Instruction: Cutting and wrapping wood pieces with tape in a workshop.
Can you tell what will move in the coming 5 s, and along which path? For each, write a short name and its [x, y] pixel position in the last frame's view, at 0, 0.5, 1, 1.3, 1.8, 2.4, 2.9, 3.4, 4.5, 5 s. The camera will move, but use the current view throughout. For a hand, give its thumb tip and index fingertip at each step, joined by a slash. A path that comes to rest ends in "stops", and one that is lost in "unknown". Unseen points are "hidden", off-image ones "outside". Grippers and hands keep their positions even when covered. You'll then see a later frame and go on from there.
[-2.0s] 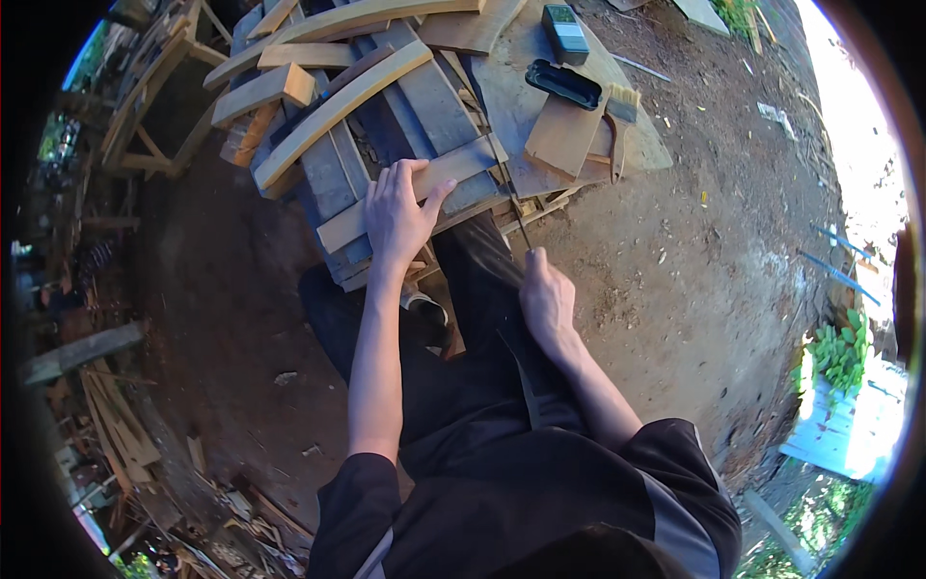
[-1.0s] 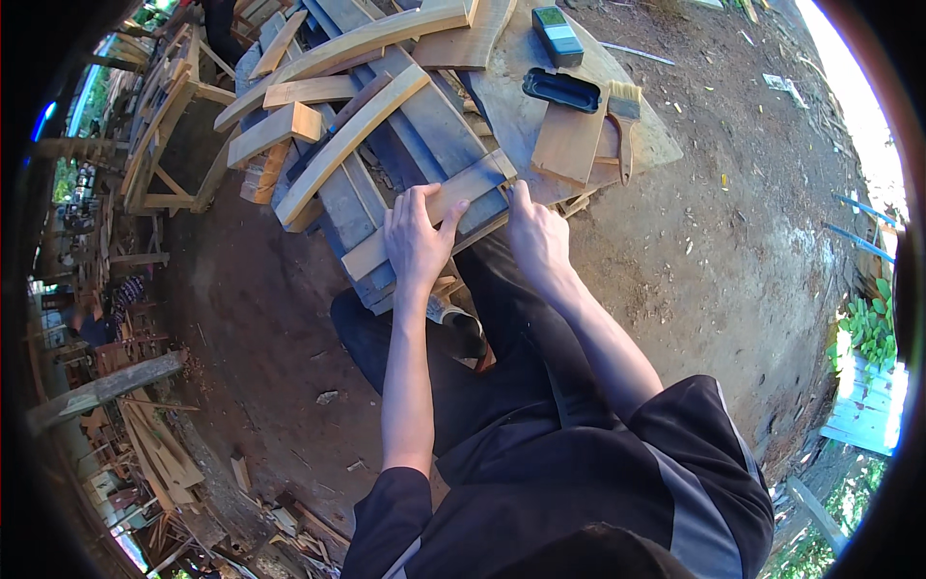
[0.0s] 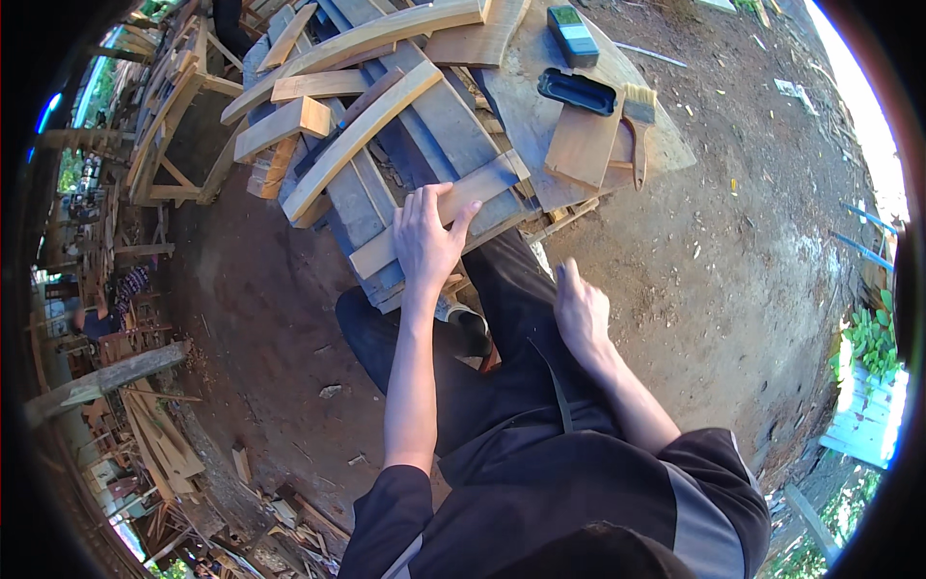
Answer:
hacksaw blade: [531, 206] [535, 201] [521, 175] [528, 183] [551, 215] [534, 194] [531, 177] [512, 144] [520, 148] [521, 157]
right hand: [556, 271]/[561, 267] [558, 272]/[562, 267] [543, 231]/[550, 232] [545, 237]/[552, 240] [580, 290]/[588, 289] [562, 259]/[569, 262] [556, 252]/[562, 249] [540, 210]/[545, 209] [548, 218]/[556, 219] [555, 230]/[560, 228]

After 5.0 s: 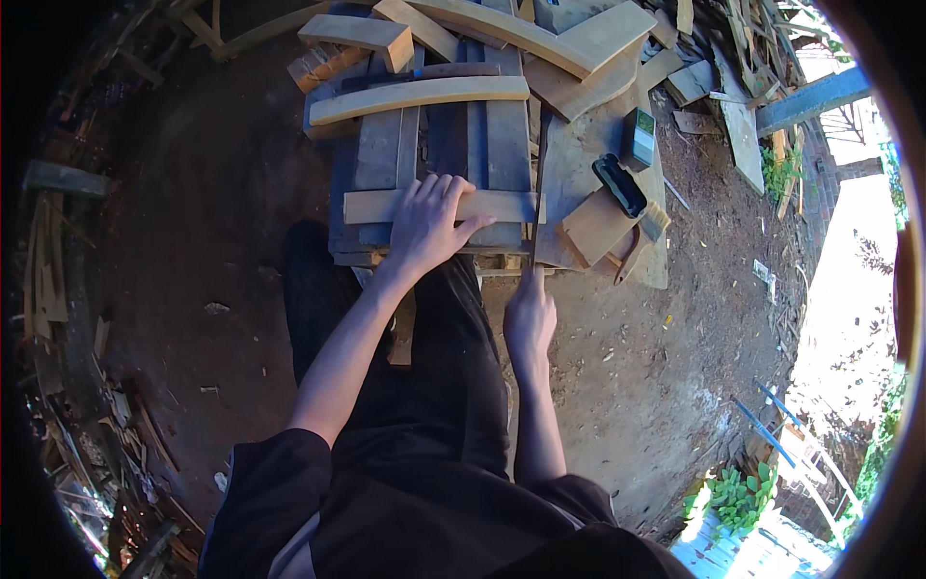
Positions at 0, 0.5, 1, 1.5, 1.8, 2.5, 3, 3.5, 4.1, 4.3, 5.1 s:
hacksaw blade: [538, 203] [536, 239] [536, 250] [535, 249] [545, 199] [541, 198] [545, 187] [546, 198] [532, 264] [537, 263] [539, 276]
right hand: [529, 278]/[531, 279] [528, 308]/[531, 311] [528, 327]/[532, 330] [526, 326]/[527, 330] [538, 281]/[539, 286] [529, 281]/[532, 286] [536, 269]/[535, 274] [531, 284]/[531, 292] [506, 337]/[514, 334] [514, 333]/[520, 334] [531, 345]/[528, 351]

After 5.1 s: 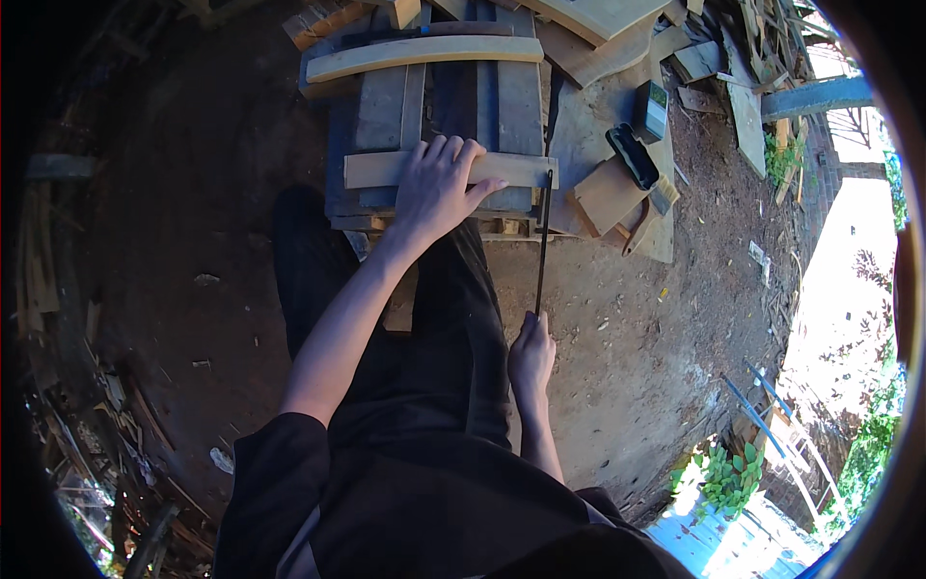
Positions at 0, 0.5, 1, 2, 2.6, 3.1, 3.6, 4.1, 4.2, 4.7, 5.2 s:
hacksaw blade: [544, 240] [552, 167] [560, 126] [545, 230] [550, 185] [554, 157] [557, 182] [557, 182] [557, 182] [557, 182] [546, 196]
light blue face mask: hidden hidden hidden hidden hidden hidden [537, 304] [562, 274] [557, 262] [527, 253] [543, 294]
left hand: [504, 182]/[477, 155] [503, 181]/[476, 155] [507, 179]/[480, 152] [507, 184]/[482, 158] [508, 180]/[482, 153] [511, 178]/[483, 152] [510, 191]/[484, 163] [499, 178]/[473, 147] [496, 178]/[470, 148] [505, 224]/[493, 211] [536, 253]/[539, 244]
right hand: [532, 310]/[528, 317] [531, 250]/[527, 259] [543, 204]/[541, 212] [523, 301]/[525, 303] [530, 257]/[529, 261] [540, 223]/[536, 230] [537, 301]/[532, 299] [559, 272]/[557, 260] [554, 259]/[547, 249] [509, 247]/[519, 242] [558, 282]/[532, 273]

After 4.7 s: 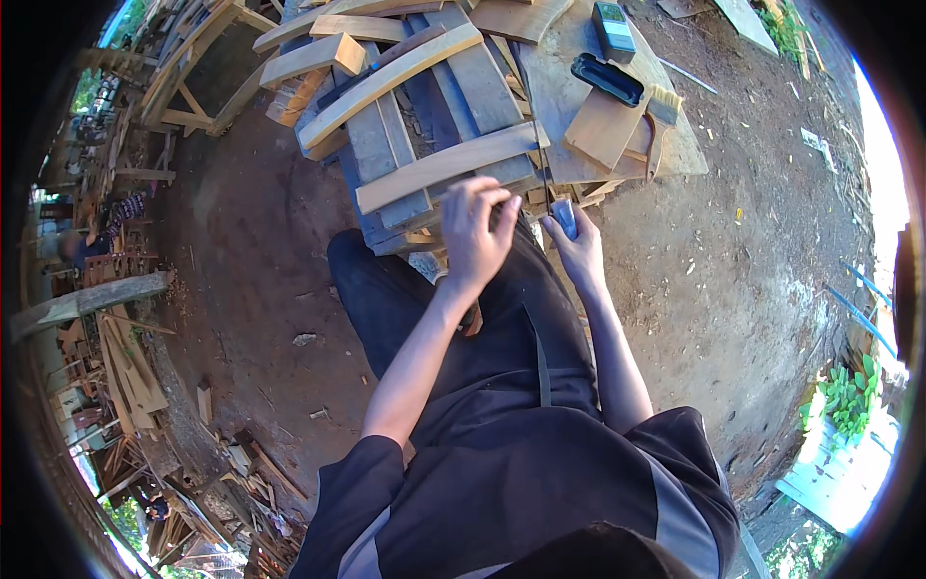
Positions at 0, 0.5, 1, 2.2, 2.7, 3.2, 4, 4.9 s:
light blue face mask: [564, 219] [586, 252] [581, 257] [573, 240] [581, 246] [620, 233] [579, 216] [565, 235]
left hand: [517, 199]/[499, 192] [562, 214]/[566, 205] [563, 208]/[567, 202] [560, 205]/[568, 201] [566, 212]/[571, 208] [559, 204]/[566, 202] [575, 239]/[567, 214] [552, 268]/[548, 253]
right hand: [544, 220]/[555, 211] [594, 234]/[570, 236] [590, 252]/[575, 248] [573, 240]/[573, 248] [585, 242]/[581, 250] [618, 234]/[613, 230] [587, 206]/[594, 224] [568, 209]/[574, 221]

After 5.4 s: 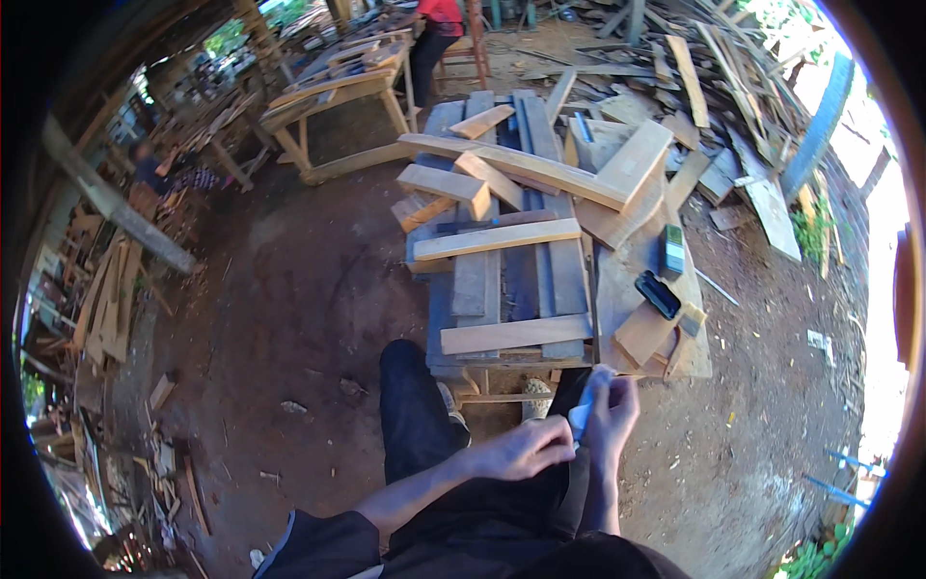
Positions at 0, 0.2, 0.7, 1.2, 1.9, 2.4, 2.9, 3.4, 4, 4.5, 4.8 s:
light blue face mask: [586, 405] [609, 390] [593, 417] [558, 412] [489, 434] [563, 401] [573, 413] [554, 411] [555, 444] [596, 392] [609, 387]
left hand: [571, 457]/[566, 450] [565, 470]/[557, 464] [496, 376]/[489, 370] [490, 374]/[486, 363] [492, 378]/[488, 360] [490, 383]/[472, 364] [550, 443]/[560, 404] [500, 380]/[509, 385] [516, 417]/[520, 423] [562, 390]/[560, 394] [576, 393]/[573, 395]
right hand: [602, 375]/[602, 389] [627, 359]/[625, 374] [605, 387]/[606, 379] [609, 408]/[608, 397] [513, 437]/[511, 403] [594, 414]/[594, 403] [578, 431]/[589, 421] [604, 436]/[620, 401] [600, 460]/[609, 436] [629, 392]/[639, 374] [638, 379]/[641, 362]

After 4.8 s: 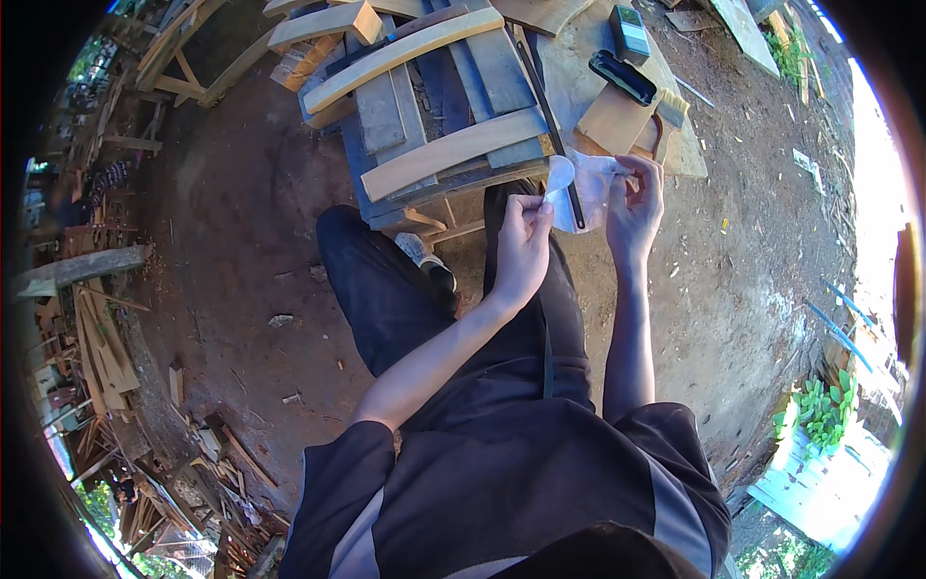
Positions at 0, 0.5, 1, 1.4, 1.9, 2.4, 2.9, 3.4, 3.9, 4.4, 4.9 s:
hacksaw blade: [551, 127] [538, 112] [533, 112] [522, 116] [496, 104] [487, 104] [480, 86] [416, 113] [405, 104] [334, 125] [370, 162]
light blue face mask: [584, 191] [546, 190] [544, 207] [535, 198] [518, 209] [518, 200] [511, 203] [506, 199] [504, 204] [463, 180] [509, 258]
left hand: [546, 205]/[543, 207] [543, 177]/[526, 173] [535, 196]/[532, 188] [538, 200]/[531, 200] [524, 205]/[521, 193] [530, 206]/[521, 199] [514, 206]/[510, 193] [500, 203]/[498, 193] [493, 197]/[489, 175] [459, 175]/[449, 160] [492, 251]/[491, 224]
right hand: [617, 180]/[618, 158] [574, 182]/[582, 152] [552, 202]/[549, 191] [541, 207]/[550, 199] [534, 223]/[540, 194] [530, 229]/[537, 200] [521, 226]/[524, 198] [523, 220]/[523, 207] [515, 223]/[509, 223] [508, 253]/[501, 254] [537, 198]/[533, 191]

